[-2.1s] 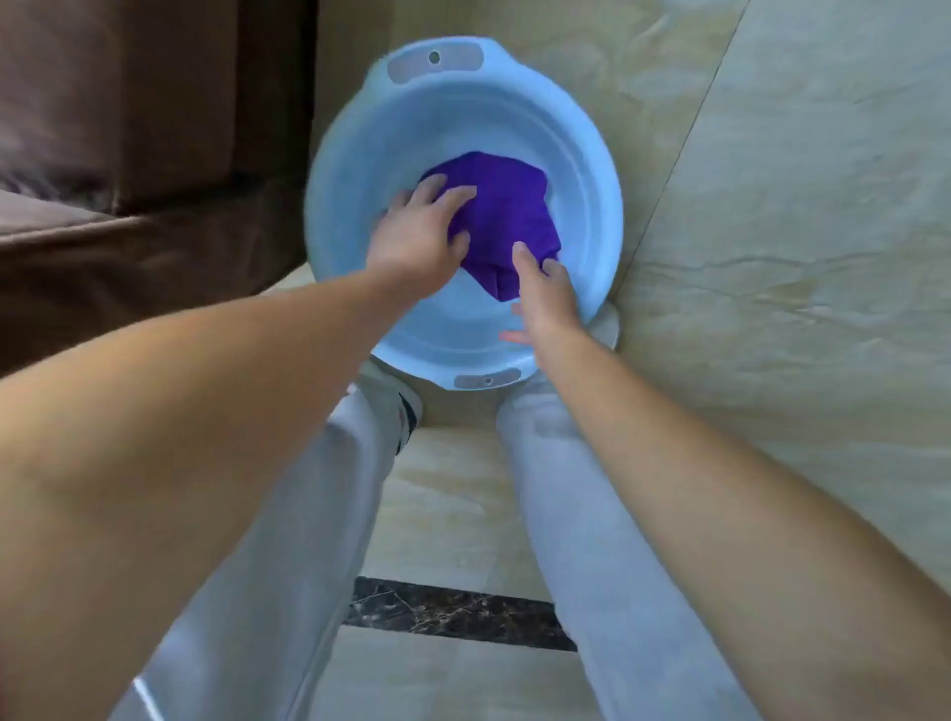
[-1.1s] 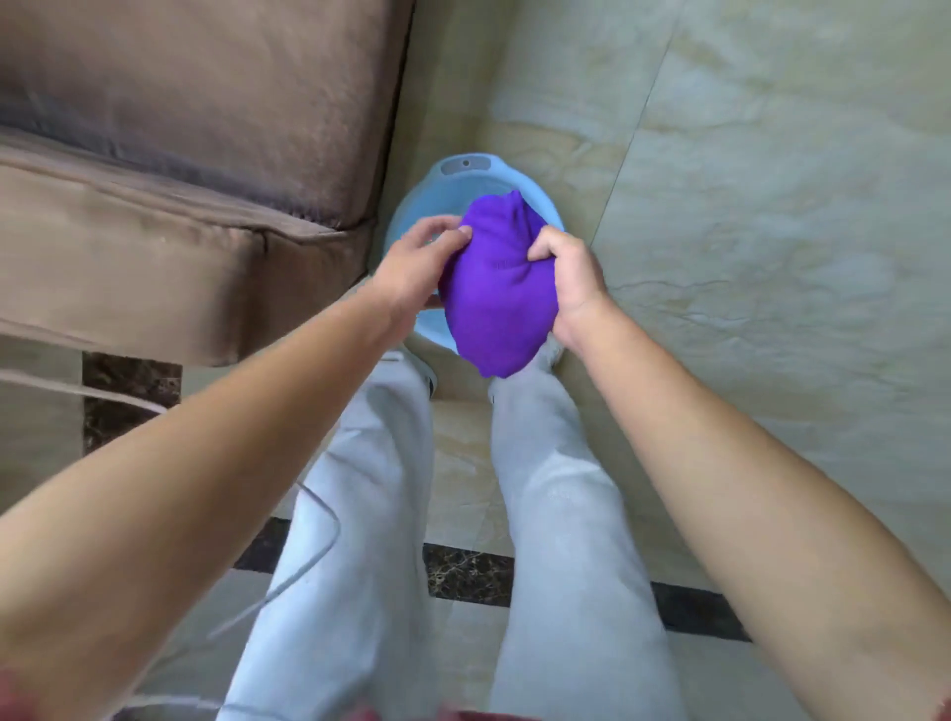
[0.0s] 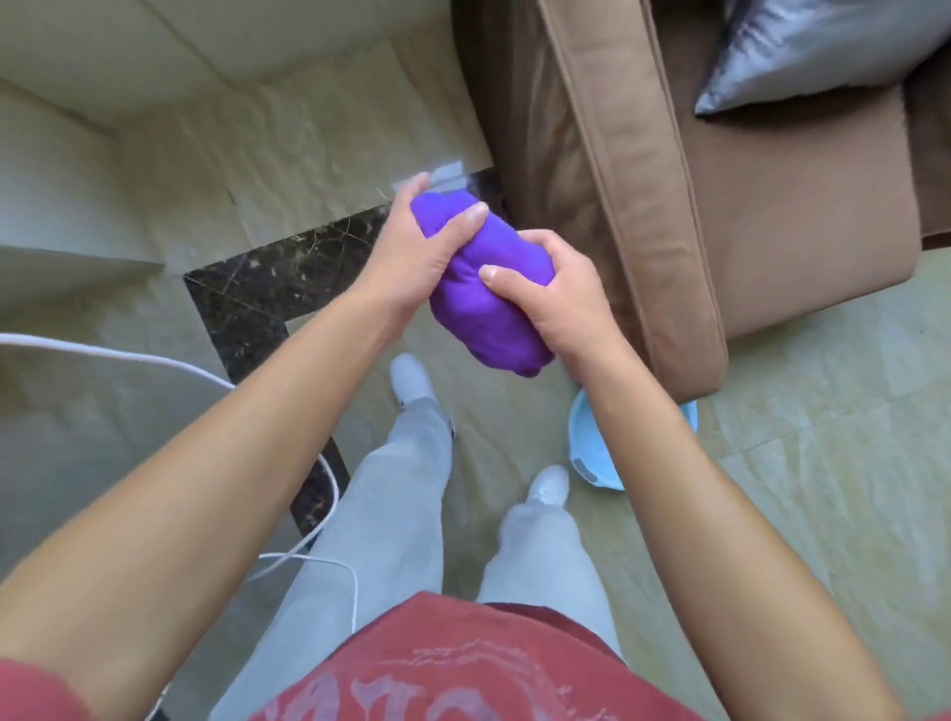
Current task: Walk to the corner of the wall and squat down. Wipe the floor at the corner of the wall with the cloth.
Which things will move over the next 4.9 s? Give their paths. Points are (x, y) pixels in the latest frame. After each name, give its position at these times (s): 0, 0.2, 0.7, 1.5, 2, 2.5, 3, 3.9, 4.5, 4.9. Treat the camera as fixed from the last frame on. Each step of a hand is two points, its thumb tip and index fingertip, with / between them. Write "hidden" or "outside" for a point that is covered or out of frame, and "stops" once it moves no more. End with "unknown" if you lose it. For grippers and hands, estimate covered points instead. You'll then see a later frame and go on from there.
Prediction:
purple cloth: (484, 285) (405, 191) (344, 4) (373, 74) (416, 45) (295, 93) (413, 47) (368, 65) (242, 108) (170, 135)
left hand: (487, 209)/(451, 191) (389, 123)/(403, 144) outside (339, 71)/(332, 70) (317, 151)/(295, 115) (304, 182)/(286, 152) (313, 181)/(289, 152) (301, 192)/(284, 157) (260, 196)/(236, 176) (249, 237)/(212, 222)
right hand: (485, 273)/(503, 255) (398, 171)/(414, 145) outside/(366, 1) (383, 65)/(392, 57) (411, 80)/(410, 50) (301, 123)/(288, 104) (419, 77)/(406, 52) (380, 94)/(363, 69) (246, 143)/(232, 117) (189, 166)/(165, 143)

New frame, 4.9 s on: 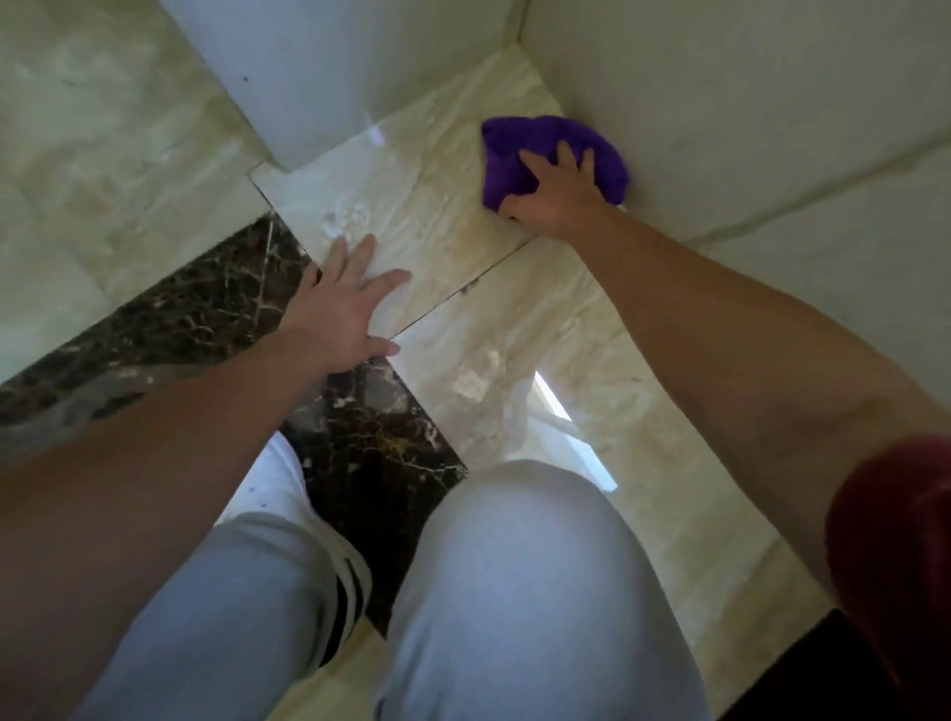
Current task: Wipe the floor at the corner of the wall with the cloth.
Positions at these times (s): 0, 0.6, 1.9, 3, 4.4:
purple cloth: (551, 162) (501, 85) (325, 203) (138, 84) outside
left hand: (399, 345)/(406, 265) (372, 369)/(338, 249) (213, 364)/(155, 267) (24, 217)/outside outside
right hand: (503, 205)/(530, 149) (453, 131)/(476, 91) (359, 235)/(346, 168) (116, 191)/(138, 113) outside

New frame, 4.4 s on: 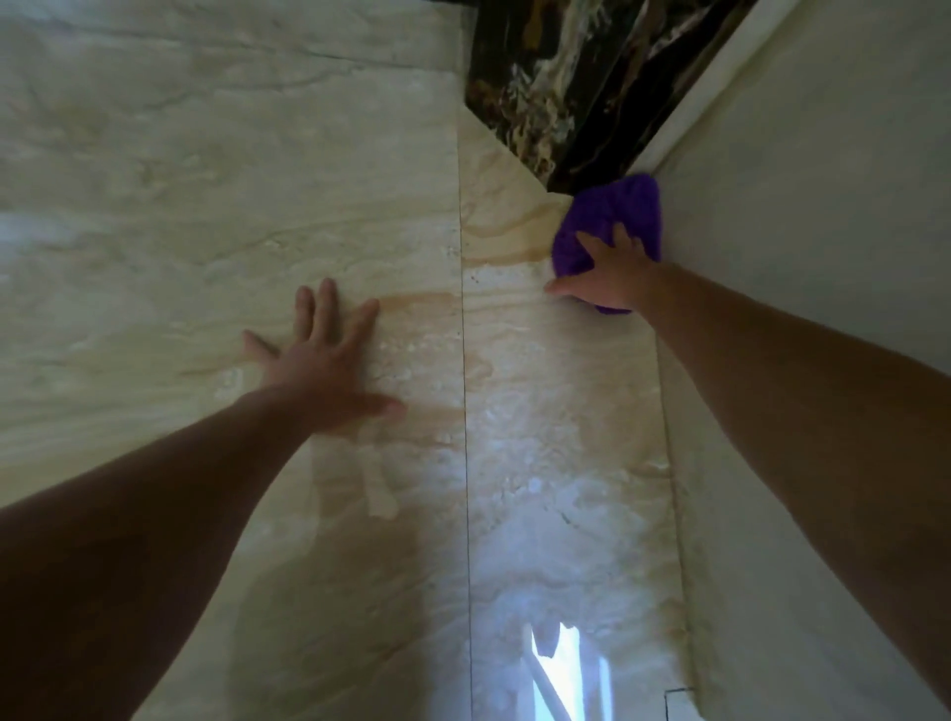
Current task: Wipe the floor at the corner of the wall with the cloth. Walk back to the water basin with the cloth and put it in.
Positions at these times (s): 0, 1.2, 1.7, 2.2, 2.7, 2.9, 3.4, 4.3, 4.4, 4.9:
purple cloth: (609, 238) (462, 142) (607, 210) (633, 402) hidden hidden hidden hidden hidden hidden
left hand: (403, 407)/(372, 296) (400, 409)/(379, 286) (401, 413)/(383, 290) (386, 401)/(344, 316) unknown
right hand: (544, 286)/(584, 227) (423, 186)/(427, 150) (565, 258)/(576, 218) (618, 432)/(626, 409) unknown

